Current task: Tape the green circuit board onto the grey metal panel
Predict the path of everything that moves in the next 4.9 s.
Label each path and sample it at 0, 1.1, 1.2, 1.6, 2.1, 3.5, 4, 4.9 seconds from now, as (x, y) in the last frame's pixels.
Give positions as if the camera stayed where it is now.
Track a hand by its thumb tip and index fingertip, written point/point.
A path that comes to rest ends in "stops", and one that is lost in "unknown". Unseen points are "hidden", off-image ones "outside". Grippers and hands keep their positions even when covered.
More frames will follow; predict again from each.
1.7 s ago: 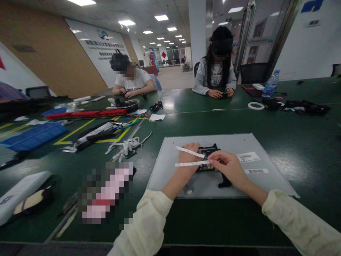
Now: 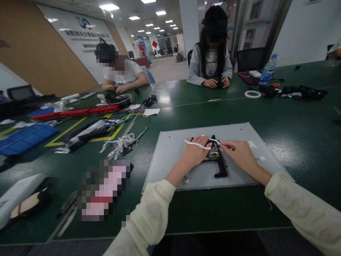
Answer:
white tape strip: (197, 144) (197, 144) (198, 145) (200, 145) (201, 148) (227, 164) (222, 165) (222, 165)
left hand: (210, 144)/(211, 140) (210, 145)/(210, 140) (210, 145)/(211, 140) (210, 147)/(210, 141) (209, 149)/(210, 139) (229, 188)/(223, 169) (223, 185)/(218, 163) (225, 181)/(214, 161)
right hand: (223, 146)/(219, 146) (229, 157)/(220, 152) (231, 157)/(221, 153) (222, 148)/(217, 144) (212, 150)/(212, 147) (235, 160)/(231, 151) (255, 110)/(256, 104) (250, 103)/(252, 99)

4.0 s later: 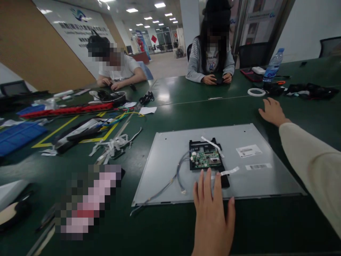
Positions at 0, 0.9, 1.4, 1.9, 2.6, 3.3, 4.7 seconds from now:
white tape roll: (256, 92) (256, 92) (256, 92) (257, 96) (238, 133) (223, 161) (222, 162)
left hand: (225, 199)/(220, 174) (228, 193)/(215, 170) unknown
right hand: (260, 110)/(261, 104) (253, 102)/(256, 97) (254, 96)/(261, 90) (254, 100)/(258, 99) (244, 120)/(245, 126) (227, 149)/(224, 151) (234, 162)/(228, 166)

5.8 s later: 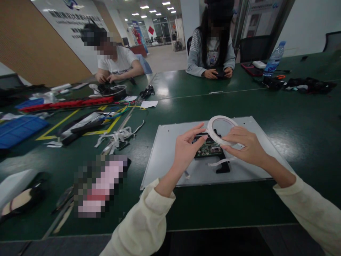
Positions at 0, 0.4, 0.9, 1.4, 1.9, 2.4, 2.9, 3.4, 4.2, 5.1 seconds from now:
white tape roll: (222, 130) (221, 131) (230, 129) (225, 137) (224, 138) (226, 137) (226, 135) (225, 133) (228, 127) (223, 130)
white tape strip: hidden hidden (212, 135) (212, 136) (208, 134) (206, 132) (205, 130) (204, 129) hidden hidden
left hand: (208, 137)/(208, 131) (207, 137)/(204, 136) (206, 135)/(203, 136) (205, 134)/(202, 136) (197, 129)/(194, 131) (192, 128)/(190, 129) (191, 128)/(184, 118) (191, 127)/(188, 120) (176, 125)/(179, 121) (214, 146)/(211, 145)
right hand: (223, 148)/(220, 143) (221, 149)/(219, 145) (222, 142)/(224, 141) (221, 140)/(222, 141) (221, 143)/(217, 140) (222, 139)/(221, 137) (226, 137)/(222, 133) (226, 136)/(220, 132) (224, 138)/(221, 131) (219, 145)/(214, 138)

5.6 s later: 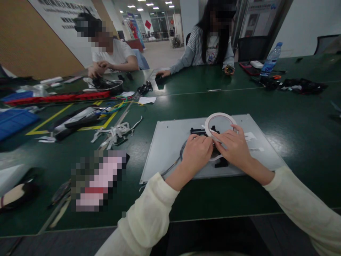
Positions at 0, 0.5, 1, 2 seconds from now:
white tape roll: (221, 127) (224, 125) (221, 121) (243, 106)
left hand: (211, 143)/(210, 146) (213, 142)/(215, 149) (208, 133)/(210, 137) (194, 130)/(196, 125)
right hand: (216, 142)/(212, 136) (219, 142)/(213, 136) (224, 134)/(220, 128) (239, 115)/(240, 105)

